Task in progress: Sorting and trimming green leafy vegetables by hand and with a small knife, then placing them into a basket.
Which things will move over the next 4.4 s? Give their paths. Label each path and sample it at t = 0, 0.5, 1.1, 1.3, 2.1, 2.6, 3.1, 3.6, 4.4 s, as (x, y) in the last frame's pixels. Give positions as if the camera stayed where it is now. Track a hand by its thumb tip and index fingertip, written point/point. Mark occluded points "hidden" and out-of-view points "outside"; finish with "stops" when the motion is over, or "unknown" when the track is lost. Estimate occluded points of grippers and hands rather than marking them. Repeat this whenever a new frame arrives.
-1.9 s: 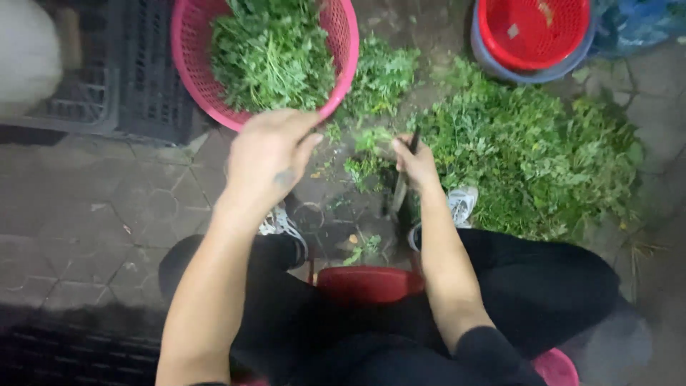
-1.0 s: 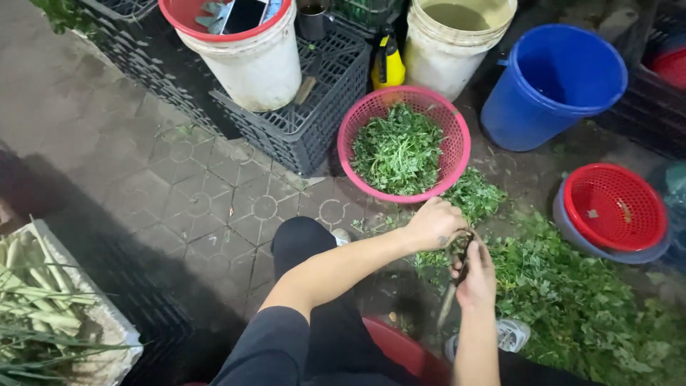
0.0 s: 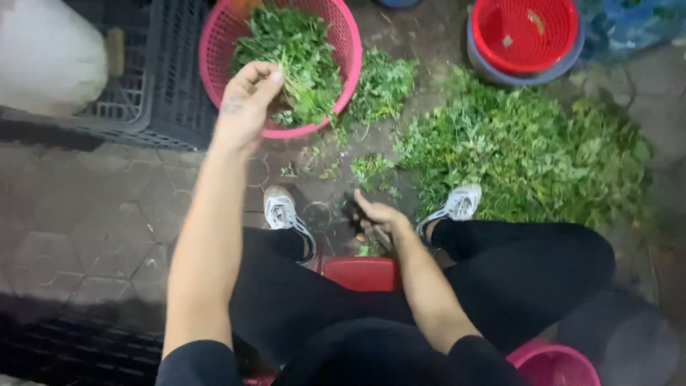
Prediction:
small knife with dark handle: (370, 223) (396, 184) (391, 154) (396, 154) (402, 189) (401, 194) (396, 193) (376, 177) (319, 123)
large pink basket of greens: (281, 59) (281, 59) (281, 59) (281, 59) (281, 59) (285, 60) (297, 113) stops
leafy green sprig: (300, 94) (296, 52) hidden hidden hidden hidden hidden hidden hidden
leafy green sprig: hidden hidden (385, 131) (366, 136) (378, 169) hidden hidden hidden hidden
left hand: (291, 84)/(290, 86) (286, 64)/(268, 41) (262, 59)/(248, 34) (333, 117)/(328, 97) (372, 176)/(367, 183) (318, 151)/(310, 126) (319, 152)/(299, 136) (305, 126)/(301, 124) (300, 132)/(304, 128)
right hand: (353, 194)/(354, 212) (389, 153)/(393, 146) (382, 147)/(386, 146) (380, 154)/(382, 147) (422, 140)/(416, 147) (395, 167)/(398, 160) (392, 162)/(393, 159) (364, 141)/(367, 136) (302, 131)/(309, 123)

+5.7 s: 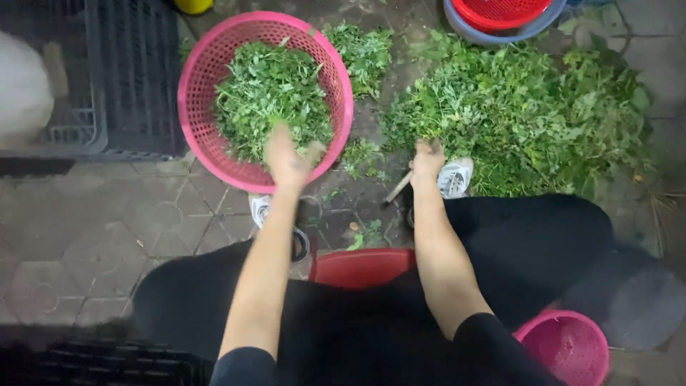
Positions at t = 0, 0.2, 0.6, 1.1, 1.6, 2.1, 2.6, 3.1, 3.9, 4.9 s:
small knife with dark handle: (409, 177) (396, 171) (388, 127) (395, 175) (399, 171) (389, 192) (401, 193) (416, 161) (385, 174) (388, 137)
large pink basket of greens: (266, 102) (265, 104) (235, 84) (233, 78) (228, 91) stops
leafy sprig with yellow leaf: hidden hidden hidden (354, 148) (351, 156) (358, 150) (350, 171) (373, 158) (359, 148) (355, 165)
left hand: (322, 146)/(288, 125) (330, 170)/(325, 152) (283, 169)/(274, 159) (283, 159)/(268, 144) (338, 164)/(334, 147) (351, 152)/(349, 150) (352, 164)/(353, 164) (344, 167)/(344, 158) (352, 133)/(350, 130) (344, 146)/(344, 145)
right hand: (415, 141)/(422, 140) (395, 127)/(403, 126) (372, 111)/(390, 105) (371, 143)/(376, 139) (378, 147)/(376, 149) (381, 144)/(372, 146) (410, 131)/(400, 141) (389, 145)/(390, 140) (352, 177)/(368, 156) (360, 128)/(361, 123)

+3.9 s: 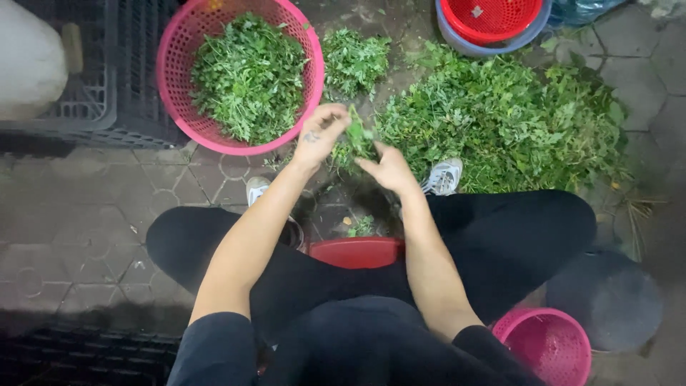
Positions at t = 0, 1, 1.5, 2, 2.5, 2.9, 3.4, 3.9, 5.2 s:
small knife with dark handle: (381, 161) (385, 122) (436, 158) (385, 190) (366, 173) (377, 169) (359, 187) (358, 201) (514, 152)
large heap of leafy trimmings: (504, 123) (504, 123) (504, 123) (504, 123) (504, 123) (504, 123) (504, 123) (504, 123) (571, 124)
leafy sprig with yellow leaf: (357, 134) (353, 146) (220, 64) hidden hidden hidden hidden hidden hidden
leafy green sprig: hidden hidden hidden hidden (339, 149) (365, 142) (346, 142) hidden hidden
left hand: (351, 118)/(350, 115) (344, 127)/(344, 126) (214, 67)/(192, 38) (232, 92)/(222, 70) (306, 118)/(308, 115) (357, 145)/(349, 138) (351, 147)/(348, 154) (257, 87)/(239, 65) (344, 74)/(348, 58)
right hand: (350, 160)/(365, 145) (360, 111)/(360, 109) (438, 98)/(453, 91) (351, 182)/(346, 178) (353, 138)/(357, 142) (389, 116)/(384, 126) (354, 127)/(355, 136) (365, 166)/(356, 176) (523, 136)/(531, 147)

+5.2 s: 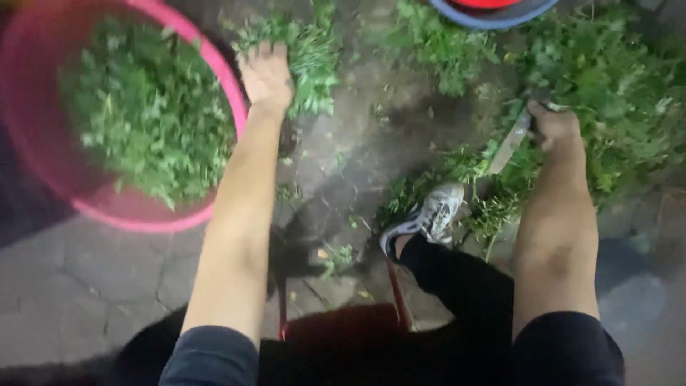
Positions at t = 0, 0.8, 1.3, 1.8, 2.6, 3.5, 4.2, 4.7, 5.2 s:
small knife with dark handle: (517, 134) (397, 191) (337, 187) (342, 196) (373, 268) (404, 261) (352, 277) (341, 293) (377, 232)
large heap of leafy trimmings: (595, 107) (553, 106) stops
bunch of untrimmed greens: (289, 59) (304, 221) stops
leafy green sprig: hidden hidden hidden (299, 200) (309, 247) (332, 220) (318, 239) (294, 247) hidden
left hand: (284, 77)/(285, 54) (279, 205)/(276, 179) (250, 326)/(242, 296) (242, 271)/(239, 253) (295, 275)/(283, 238) (308, 242)/(297, 233) (314, 232)/(310, 242) (315, 256)/(302, 272) unknown
right hand: (530, 116)/(539, 126) (375, 162)/(395, 157) (327, 203)/(334, 197) (323, 213)/(329, 199) (345, 237)/(348, 232) (386, 221)/(391, 223) (341, 241)/(340, 239) (311, 261)/(316, 226) (347, 209)/(360, 208)

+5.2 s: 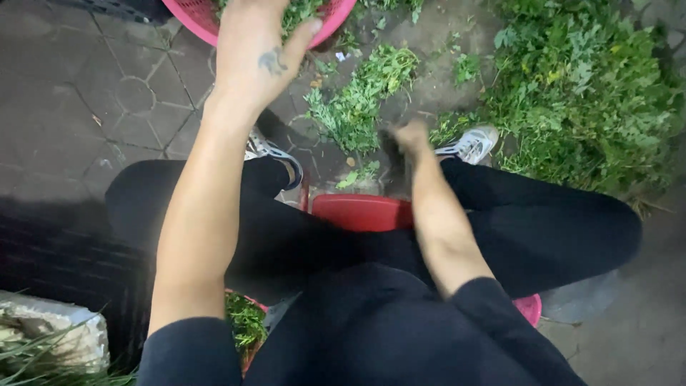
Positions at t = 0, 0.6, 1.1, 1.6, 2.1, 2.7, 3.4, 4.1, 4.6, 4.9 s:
small knife with dark handle: (407, 155) (436, 82) (437, 132) (422, 119) (385, 102) (409, 93) (406, 112) (403, 135) (428, 131) (402, 104)
leafy green sprig: hidden (391, 67) (399, 81) (396, 96) hidden hidden hidden hidden hidden hidden
leafy green sprig: hidden hidden hidden hidden hidden (372, 84) (388, 79) (385, 79) outside hidden
right hand: (390, 123)/(398, 130) (415, 79)/(419, 81) (480, 66)/(438, 84) (474, 45)/(458, 60) (379, 102)/(380, 105) (392, 96)/(393, 105) (421, 81)/(420, 87) (406, 68)/(403, 76) (474, 89)/(462, 94) (400, 92)/(403, 86)

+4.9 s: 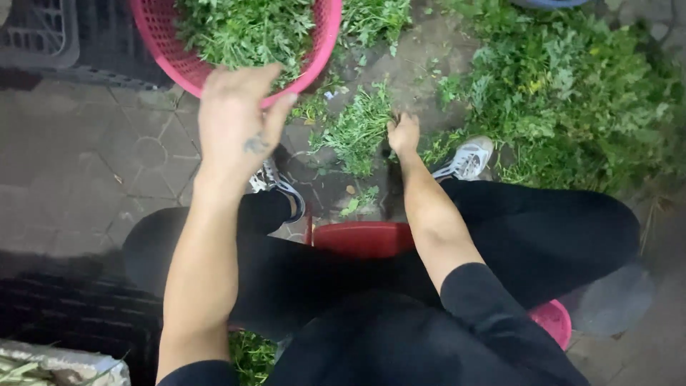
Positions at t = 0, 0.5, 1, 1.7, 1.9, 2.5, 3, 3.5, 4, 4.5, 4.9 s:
small knife with dark handle: (397, 129) (412, 123) (412, 132) (413, 146) (458, 133) (382, 129) (397, 162) (412, 154) (405, 167) (394, 175) (382, 153)
leafy green sprig: hidden (374, 116) (338, 107) (388, 123) hidden hidden hidden hidden hidden hidden hidden
leafy green sprig: hidden hidden hidden hidden hidden hidden (376, 110) (374, 97) (389, 119) hidden hidden
left hand: (294, 91)/(283, 66) (370, 104)/(362, 112) (328, 99)/(322, 106) (377, 116)/(374, 131) (302, 52)/(264, 5) (287, 85)/(269, 57) (364, 119)/(367, 105) (361, 110)/(371, 117) (380, 124)/(376, 137) (225, 30)/outside (257, 68)/(257, 35)
right hand: (393, 119)/(396, 112) (383, 116)/(383, 113) (357, 141)/(363, 135) (468, 72)/(452, 75) (530, 96)/(507, 101) (368, 126)/(372, 125) (398, 130)/(397, 129) (433, 93)/(402, 100) (413, 86)/(414, 103) (393, 131)/(392, 133) (372, 148)/(376, 145)

